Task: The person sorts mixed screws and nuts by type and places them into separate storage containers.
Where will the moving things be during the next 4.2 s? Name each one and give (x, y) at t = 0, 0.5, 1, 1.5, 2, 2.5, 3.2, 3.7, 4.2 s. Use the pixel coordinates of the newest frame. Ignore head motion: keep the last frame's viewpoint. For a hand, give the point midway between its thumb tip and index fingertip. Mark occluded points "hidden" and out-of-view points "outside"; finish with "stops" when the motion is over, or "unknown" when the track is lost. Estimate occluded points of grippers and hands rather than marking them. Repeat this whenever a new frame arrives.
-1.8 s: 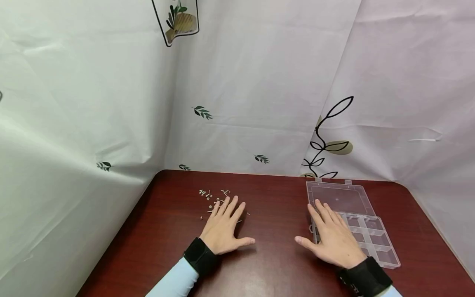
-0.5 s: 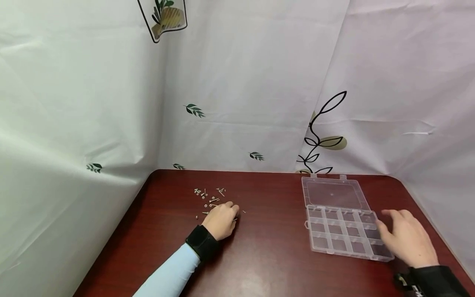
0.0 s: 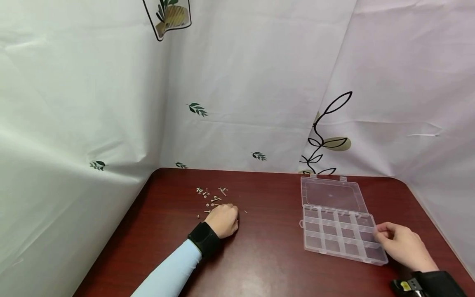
clear plastic compartment box: (340, 219) (305, 221) (291, 225) stops
left hand: (235, 221) (247, 223) (268, 222) (269, 222) (255, 218) (223, 223) (209, 225) (212, 221) (214, 217)
right hand: (379, 233) (344, 237) (327, 241) stops

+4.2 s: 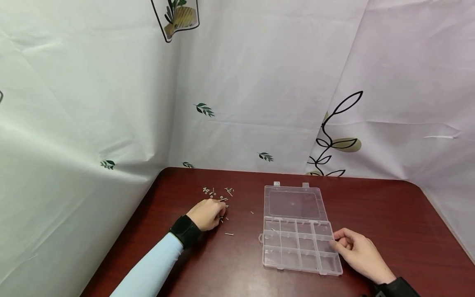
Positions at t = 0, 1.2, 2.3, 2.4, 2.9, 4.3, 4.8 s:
long silver screw: (220, 216) hidden (273, 224) (273, 224) (273, 224) hidden hidden
long silver screw: (229, 234) (229, 234) (229, 234) (229, 234) (233, 235) (274, 224) (274, 223)
left hand: (220, 217) (268, 219) (235, 238) (233, 239) (234, 239) (270, 221) (275, 218)

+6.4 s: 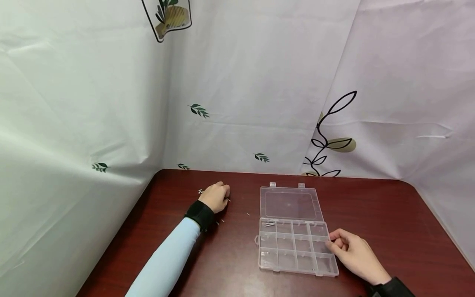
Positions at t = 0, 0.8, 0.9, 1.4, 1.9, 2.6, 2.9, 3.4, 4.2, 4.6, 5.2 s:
long silver screw: (228, 199) (239, 201) (242, 201) (255, 212) (270, 224) (269, 225) hidden hidden hidden hidden hidden
long silver screw: (218, 202) (218, 202) (218, 202) (218, 202) (218, 202) (218, 202) hidden hidden (223, 208) (245, 212) (269, 227)
left hand: (227, 200) (236, 202) (240, 203) (262, 218) (268, 224) (256, 222) (235, 215) (220, 210) (222, 208) (243, 212) (274, 222)

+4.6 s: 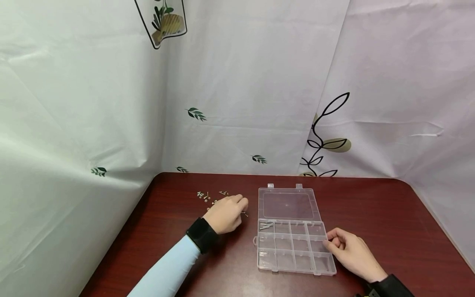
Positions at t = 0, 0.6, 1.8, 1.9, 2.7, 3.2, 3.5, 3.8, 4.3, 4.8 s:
long silver screw: (243, 213) (267, 227) (267, 227) hidden hidden hidden hidden hidden hidden hidden
medium silver screw: (208, 215) (208, 215) hidden hidden (218, 215) hidden hidden hidden (263, 239) (263, 239)
left hand: (241, 213) (272, 222) (215, 217) (212, 218) (218, 217) (246, 226) (263, 235) (276, 242) (263, 229) (237, 214)

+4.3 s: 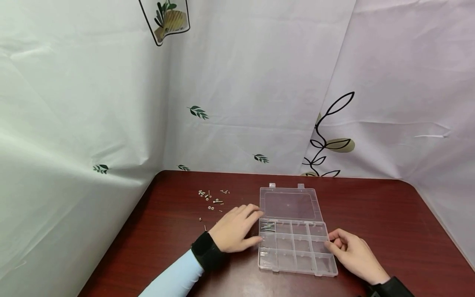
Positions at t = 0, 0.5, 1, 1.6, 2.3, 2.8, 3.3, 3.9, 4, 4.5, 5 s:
medium silver screw: (217, 202) hidden hidden (218, 202) (235, 210) hidden hidden (268, 240) stops
left hand: (265, 229) (238, 213) (218, 206) (215, 205) (232, 213) (258, 230) (268, 237) (261, 235) (252, 232) (216, 231) (207, 235)

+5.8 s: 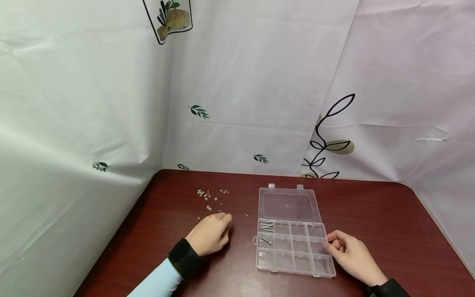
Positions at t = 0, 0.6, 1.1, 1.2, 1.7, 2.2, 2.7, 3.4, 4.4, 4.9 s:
small silver nut: (198, 218) (198, 218) (198, 218) (198, 218) (200, 219) (201, 219) (202, 220) (243, 237) (254, 253) (260, 260)
left hand: (227, 232) (263, 235) (275, 237) (271, 235) (232, 224) (203, 221) (201, 224) (243, 239) (272, 256) (238, 215)

